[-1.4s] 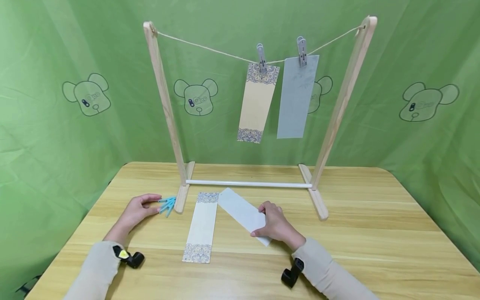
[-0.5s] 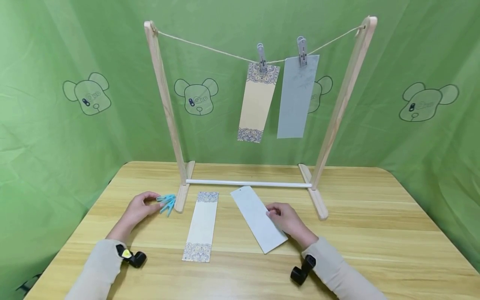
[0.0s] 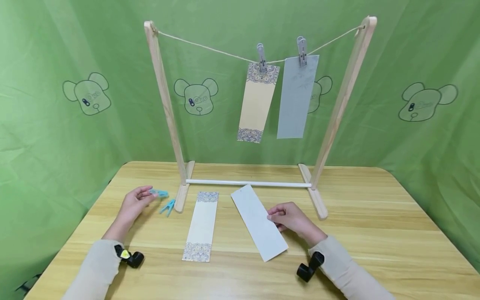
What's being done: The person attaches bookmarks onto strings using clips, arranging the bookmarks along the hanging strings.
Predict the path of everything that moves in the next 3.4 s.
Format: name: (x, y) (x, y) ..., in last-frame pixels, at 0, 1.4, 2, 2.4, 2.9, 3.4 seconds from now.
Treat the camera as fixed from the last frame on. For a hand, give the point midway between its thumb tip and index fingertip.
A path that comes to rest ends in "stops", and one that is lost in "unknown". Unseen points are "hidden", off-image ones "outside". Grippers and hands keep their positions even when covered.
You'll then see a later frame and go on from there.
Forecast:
plain pale gray-green bookmark: (259, 223) (236, 167) (232, 143) (229, 131) (227, 114) (228, 102)
turquoise clothespin: (159, 193) (173, 146) (190, 111) (202, 89) (207, 64) (212, 41)
left hand: (168, 189) (183, 138) (200, 102) (211, 79) (216, 52) (220, 27)
right hand: (279, 215) (261, 171) (257, 149) (253, 138) (252, 124) (252, 114)

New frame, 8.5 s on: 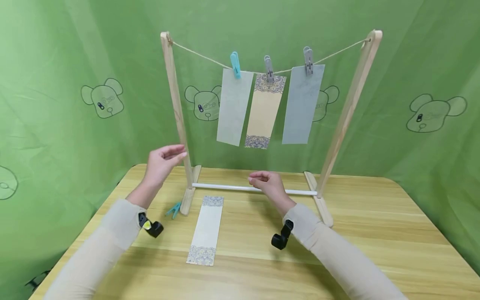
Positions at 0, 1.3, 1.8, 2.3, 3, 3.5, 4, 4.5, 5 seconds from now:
cream bookmark with patterned ends: (205, 230) (205, 230) (205, 230) (207, 228) (212, 223) (210, 221) (212, 220) (222, 218) (230, 215)
turquoise clothespin: (174, 210) (174, 210) (175, 208) (175, 208) (175, 208) (175, 208) (175, 204) (175, 193) (180, 170)
left hand: (197, 149) (186, 202) (187, 207) (188, 209) (188, 209) (188, 211) (186, 205) (183, 189) (186, 163)
right hand: (260, 178) (238, 214) (230, 223) (226, 227) (227, 225) (227, 226) (231, 222) (243, 211) (251, 209)

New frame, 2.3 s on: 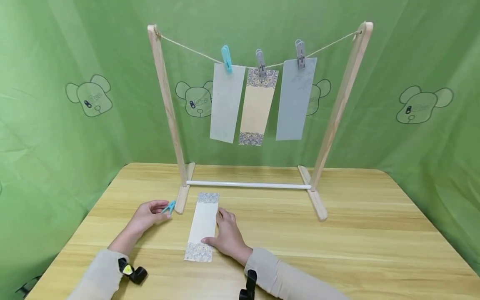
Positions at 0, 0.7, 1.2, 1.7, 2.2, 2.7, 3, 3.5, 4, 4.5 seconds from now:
cream bookmark with patterned ends: (203, 226) (207, 221) (205, 219) (207, 218) (217, 215) (225, 212) (225, 199) (218, 165) (208, 131) (203, 109)
turquoise clothespin: (169, 207) (169, 207) (170, 207) (169, 203) (169, 192) (173, 169) (176, 150) (183, 116) (187, 81) (185, 49)
left hand: (183, 207) (183, 208) (183, 209) (181, 203) (177, 187) (179, 161) (184, 143) (190, 109) (194, 72) (192, 38)
right hand: (222, 224) (223, 222) (223, 223) (226, 219) (238, 207) (246, 205) (246, 195) (243, 166) (233, 139) (229, 120)

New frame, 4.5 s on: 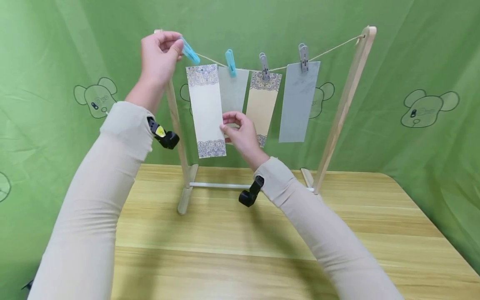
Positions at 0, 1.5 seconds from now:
cream bookmark with patterned ends: (207, 112) (204, 100)
turquoise clothespin: (190, 52) (199, 41)
left hand: (197, 42) (206, 26)
right hand: (233, 122) (229, 113)

